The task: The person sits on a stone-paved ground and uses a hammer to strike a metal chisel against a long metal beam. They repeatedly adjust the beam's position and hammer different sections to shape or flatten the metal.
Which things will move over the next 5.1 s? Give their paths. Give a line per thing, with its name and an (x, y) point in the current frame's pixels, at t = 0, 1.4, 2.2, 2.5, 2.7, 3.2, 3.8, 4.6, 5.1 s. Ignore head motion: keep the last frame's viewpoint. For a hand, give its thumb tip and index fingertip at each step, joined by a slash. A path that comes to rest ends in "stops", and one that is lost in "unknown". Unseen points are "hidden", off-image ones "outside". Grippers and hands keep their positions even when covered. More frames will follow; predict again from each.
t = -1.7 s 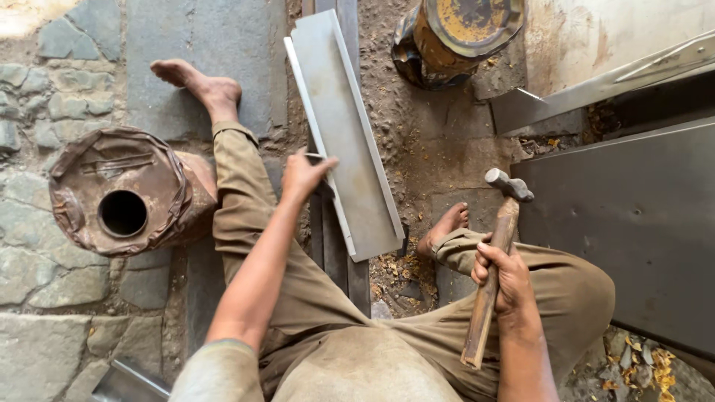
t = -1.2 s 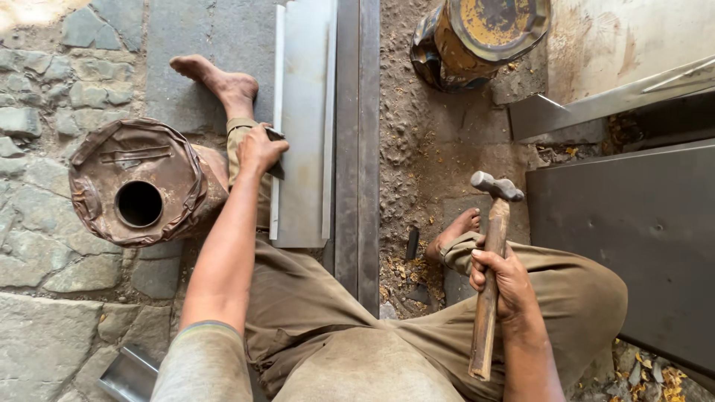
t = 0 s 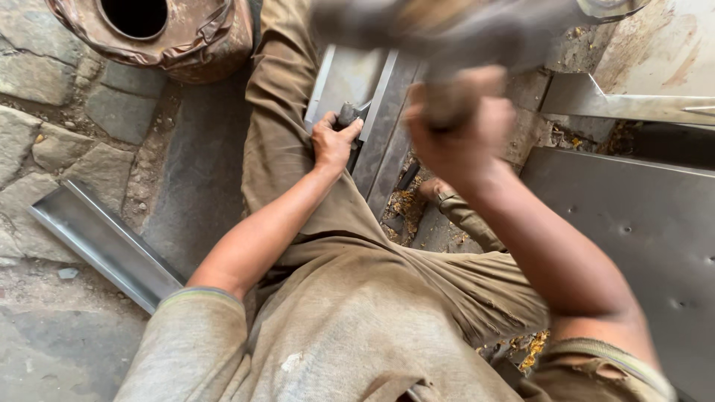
long sheet-metal channel: (355, 67) (357, 31) (348, 47) (329, 38) (242, 47) (229, 41) (253, 54) (281, 61) (301, 54)
ball-peen hammer with wooden handle: (449, 78) hidden (416, 188) (414, 201) (414, 201) (414, 201) (414, 201) (414, 201) (379, 209)
short wide metal chisel: (347, 116) hidden (306, 26) (289, 73) (271, 119) (249, 113) (385, 114) (381, 107) (381, 105)
left hand: (360, 121)/(352, 124) outside (334, 16)/(328, 15) (307, 52)/(255, 22) (272, 90)/(262, 90) (245, 88)/(240, 89) (384, 130)/(397, 96) (388, 123)/(391, 93) (387, 123)/(391, 94)
right hand: (417, 103)/(428, 101) outside (433, 150)/(439, 144) (433, 130)/(460, 100) (388, 138)/(413, 94) (370, 145)/(386, 106) (370, 144)/(380, 106) (393, 133)/(408, 106) (369, 201)/(385, 205)

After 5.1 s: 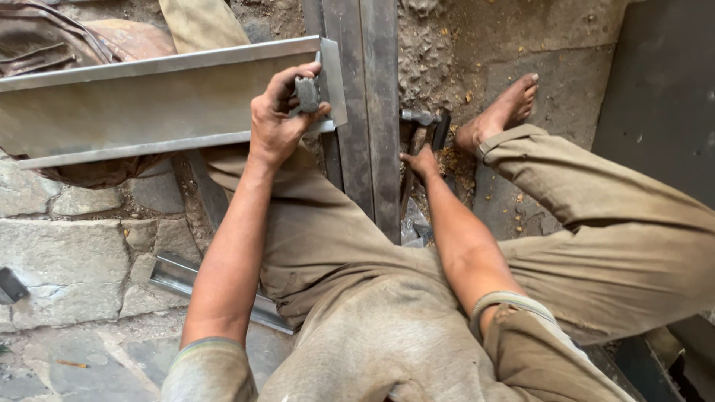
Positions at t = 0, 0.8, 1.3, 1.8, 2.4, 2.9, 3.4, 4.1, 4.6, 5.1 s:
long sheet-metal channel: (168, 106) (130, 105) (126, 103) (126, 114) (164, 132) (157, 132) (152, 125) (158, 128) (159, 133) (164, 130)
ball-peen hammer with wooden handle: (411, 159) (492, 172) outside (429, 261) (429, 256) (438, 267) outside (260, 323) (371, 196) (391, 212)
short wide metal chisel: (307, 93) (333, 52) (341, 45) (326, 71) (309, 96) (314, 98) (317, 82) (318, 74) (299, 88) hidden
left hand: (328, 108)/(311, 72) (340, 87)/(326, 47) (344, 94)/(335, 56) (323, 110)/(314, 72) (329, 126)/(317, 95) (334, 126)/(322, 99) (331, 117)/(320, 93) (334, 109)/(325, 85) (334, 115)/(326, 86) (336, 122)/(325, 93)
right hand: (397, 154)/(421, 146) (469, 169)/(477, 159) (426, 204)/(445, 180) (425, 253)/(430, 258) (340, 115)/(352, 112) (400, 236)/(425, 205) (396, 252)/(451, 258) (307, 201)/(315, 180) (387, 143)/(395, 139) (396, 150)/(396, 150)

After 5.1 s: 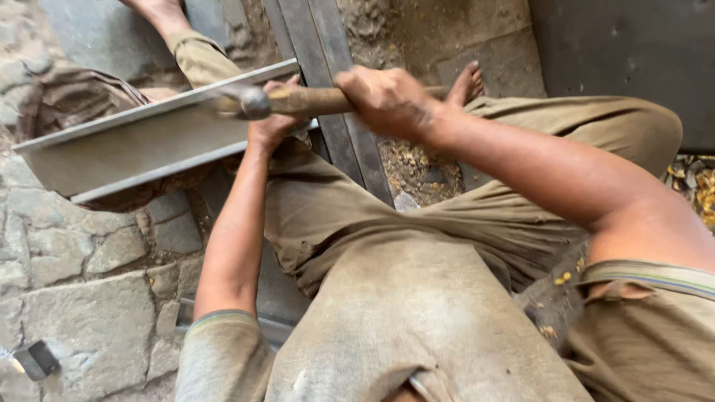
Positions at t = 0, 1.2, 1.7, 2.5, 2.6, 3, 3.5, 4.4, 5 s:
long sheet-metal channel: (168, 136) (187, 136) (201, 218) (196, 239) (190, 239) (190, 217) (111, 166) (130, 154) (130, 154)
ball-peen hammer with wooden handle: (330, 100) (453, 129) (409, 104) (316, 177) (323, 161) (358, 168) (401, 124) (404, 120) (418, 120)
short wide metal chisel: hidden (353, 179) (353, 179) (353, 179) (353, 179) (353, 179) (353, 179) (353, 179) (262, 82)
left hand: (308, 112)/(293, 90) (275, 95)/(243, 78) (240, 185)/(196, 186) (227, 205)/(190, 212) (224, 208)/(188, 211) (215, 197)/(173, 205) (248, 118)/(213, 101) (340, 147)/(329, 111) (261, 83)/(265, 68)
right hand: (341, 86)/(337, 79) (430, 149)/(434, 135) (437, 109)/(400, 101) (328, 186)/(330, 175) (344, 170)/(340, 162) (362, 170)/(363, 176) (427, 117)/(400, 123) (434, 95)/(413, 108) (452, 94)/(425, 102)

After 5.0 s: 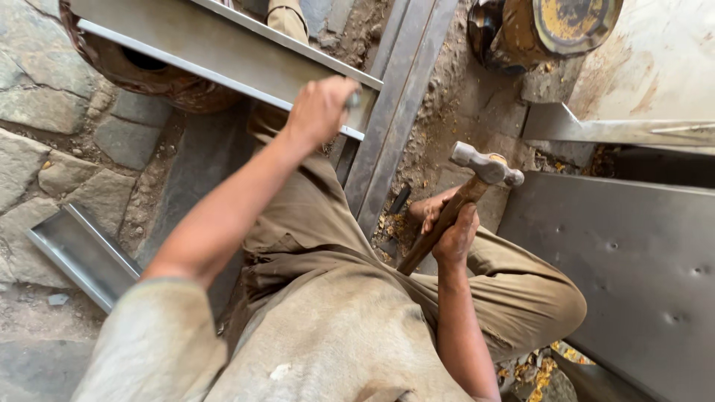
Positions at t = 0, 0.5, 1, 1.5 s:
long sheet-metal channel: (223, 58) (227, 60) (213, 58) (211, 49)
ball-peen hammer with wooden handle: (452, 209) (438, 124) (374, 69) (395, 49)
left hand: (342, 99)/(355, 92) (359, 101)/(345, 92) (357, 109)/(331, 95) (356, 107)/(330, 93)
right hand: (477, 207)/(448, 200) (433, 150)/(445, 123) (374, 68)/(381, 56) (377, 58)/(396, 57)

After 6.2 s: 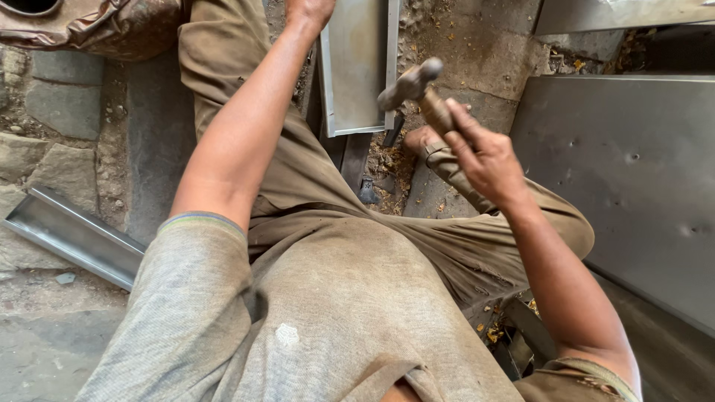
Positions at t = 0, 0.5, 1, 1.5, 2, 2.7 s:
long sheet-metal channel: hidden hidden (182, 17) (49, 276) (98, 235) (84, 235)
ball-peen hammer with wooden handle: (447, 128) (410, 151) (443, 106) (385, 128) (423, 132) (443, 110)
right hand: (451, 138)/(450, 105) (399, 157)/(394, 128) (429, 92)/(438, 79) (368, 132)/(383, 145) (419, 137)/(425, 146) (458, 85)/(460, 85)

